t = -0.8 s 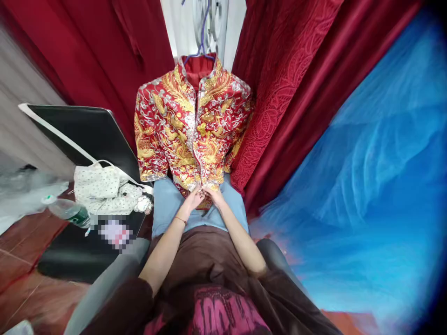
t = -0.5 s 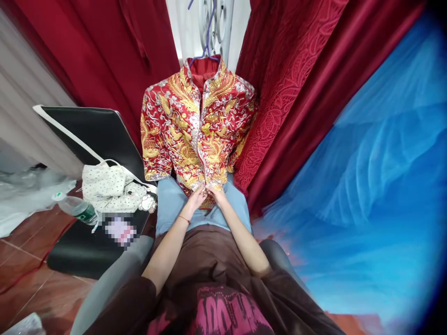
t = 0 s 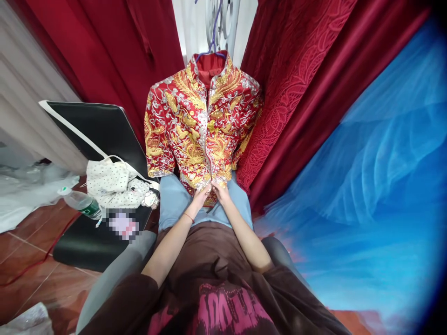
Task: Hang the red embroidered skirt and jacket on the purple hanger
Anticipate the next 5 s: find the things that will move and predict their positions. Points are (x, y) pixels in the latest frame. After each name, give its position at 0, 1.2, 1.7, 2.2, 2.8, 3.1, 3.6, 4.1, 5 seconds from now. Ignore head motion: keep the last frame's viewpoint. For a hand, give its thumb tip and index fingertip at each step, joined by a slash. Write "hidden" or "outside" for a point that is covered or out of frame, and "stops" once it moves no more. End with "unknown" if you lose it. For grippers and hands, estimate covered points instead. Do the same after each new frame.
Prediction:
red and gold embroidered jacket: (204, 123) (206, 127) (205, 135) (206, 134) (202, 129) (202, 129) (202, 132) (202, 130) (207, 125)
left hand: (210, 185)/(209, 184) (211, 189)/(209, 188) (210, 189)/(206, 185) (209, 185)/(205, 184) (207, 144)/(204, 142) (206, 142)/(206, 138) (207, 143)/(206, 140) (196, 92)/(183, 80) (185, 57)/(184, 68)
right hand: (211, 182)/(214, 180) (210, 183)/(211, 187) (205, 181)/(208, 185) (209, 157)/(208, 160) (202, 133)/(203, 137) (201, 113)/(202, 115) (209, 91)/(208, 92) (202, 104)/(201, 109) (228, 68)/(233, 52)

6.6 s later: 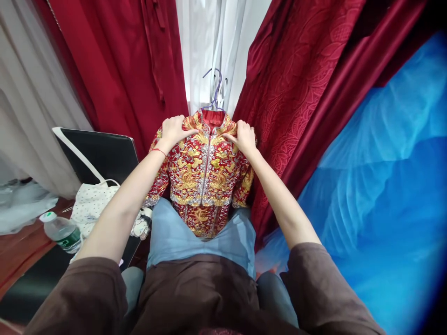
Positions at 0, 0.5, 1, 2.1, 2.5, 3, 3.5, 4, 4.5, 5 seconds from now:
red and gold embroidered jacket: (205, 163) (205, 164) (206, 164) (206, 164) (206, 164) (201, 166) (194, 166) (194, 161) (237, 174) (245, 184)
red embroidered skirt: (203, 221) (203, 221) (203, 221) (203, 221) (203, 221) (203, 221) (203, 221) (203, 221) (203, 221) (200, 177)
left hand: (198, 132)/(186, 125) (197, 123)/(188, 129) (197, 124)/(187, 129) (196, 125)/(189, 130) (198, 127)/(190, 130) (196, 128)/(190, 131) (200, 130)/(187, 122) (182, 140)/(174, 136) unknown
right hand: (222, 133)/(233, 126) (214, 141)/(221, 137) (211, 137)/(212, 140) (211, 200)/(212, 199) (213, 197)/(213, 199) (222, 130)/(230, 116) (239, 128)/(239, 129) (239, 131)/(236, 130) (245, 132)/(239, 132) (259, 136)/(255, 133)

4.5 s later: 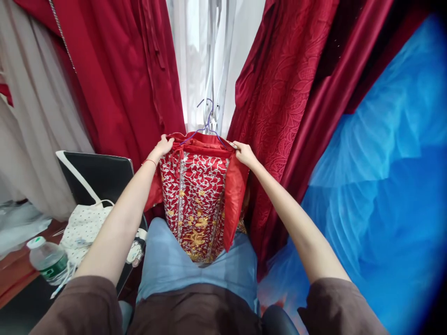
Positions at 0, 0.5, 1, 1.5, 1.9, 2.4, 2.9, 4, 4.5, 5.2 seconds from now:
red and gold embroidered jacket: (232, 191) (241, 201) (237, 221) (213, 225) (204, 225) (182, 216) (189, 206) (178, 175) (176, 199) (180, 178)
red embroidered skirt: (196, 200) (195, 196) (196, 195) (217, 190) stops
right hand: (237, 150)/(232, 151) (250, 154)/(248, 150) (253, 201)/(249, 203) (216, 190)/(212, 190) (218, 181)/(219, 189) (201, 203)/(200, 202) (192, 168)/(193, 171) (205, 151)/(202, 148) (185, 144)/(186, 144) (176, 148)/(177, 138)

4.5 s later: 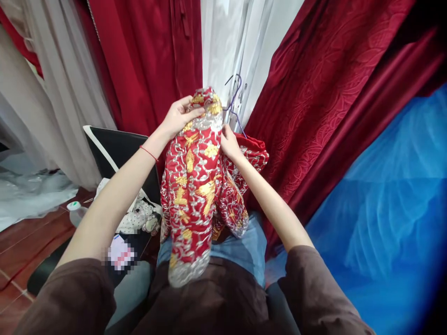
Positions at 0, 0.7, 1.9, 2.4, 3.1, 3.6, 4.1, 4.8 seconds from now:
red and gold embroidered jacket: (198, 181) (204, 162) (194, 164) (181, 104) (131, 139) (138, 145) (141, 151) (141, 153)
red embroidered skirt: (244, 167) (244, 167) (244, 167) (244, 167) (244, 167) (244, 167) (244, 167) (218, 170)
left hand: (207, 112)/(206, 104) (185, 165)/(193, 153) (185, 151)/(186, 143) unknown
right hand: (211, 126)/(211, 126) (206, 129)/(206, 119) (203, 118)/(204, 114) (190, 74)/(191, 75) (144, 166)/(127, 166) (154, 171)/(136, 171) (195, 165)/(186, 161) (250, 145)/(254, 143)

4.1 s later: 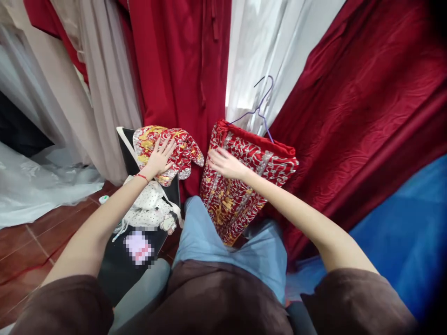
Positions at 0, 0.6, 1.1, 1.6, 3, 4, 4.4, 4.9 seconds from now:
red embroidered skirt: (241, 186) (237, 173) (235, 180) (240, 183) (241, 180) (240, 180) (241, 180) (245, 182)
left hand: (176, 162)/(177, 143) (286, 200)/(297, 201) unknown
right hand: (216, 168)/(208, 162) (275, 149)/(279, 147) (284, 149)/(285, 138) (220, 143)/(222, 144) (239, 184)/(238, 194) (232, 190)/(231, 199) (221, 207)/(224, 215) (229, 149)/(227, 149)

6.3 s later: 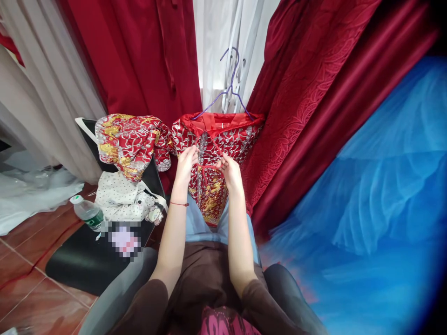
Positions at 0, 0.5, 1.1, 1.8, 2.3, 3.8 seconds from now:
left hand: (198, 143)/(199, 151) (190, 149)/(195, 155) (204, 162)/(201, 170) (211, 127)/(210, 130) (209, 122)/(208, 129) (216, 123)/(213, 133)
right hand: (224, 151)/(224, 163) (228, 167)/(231, 175) (197, 129)/(199, 132) (204, 137)/(206, 140) (202, 128)/(207, 139) (206, 134)/(207, 140)

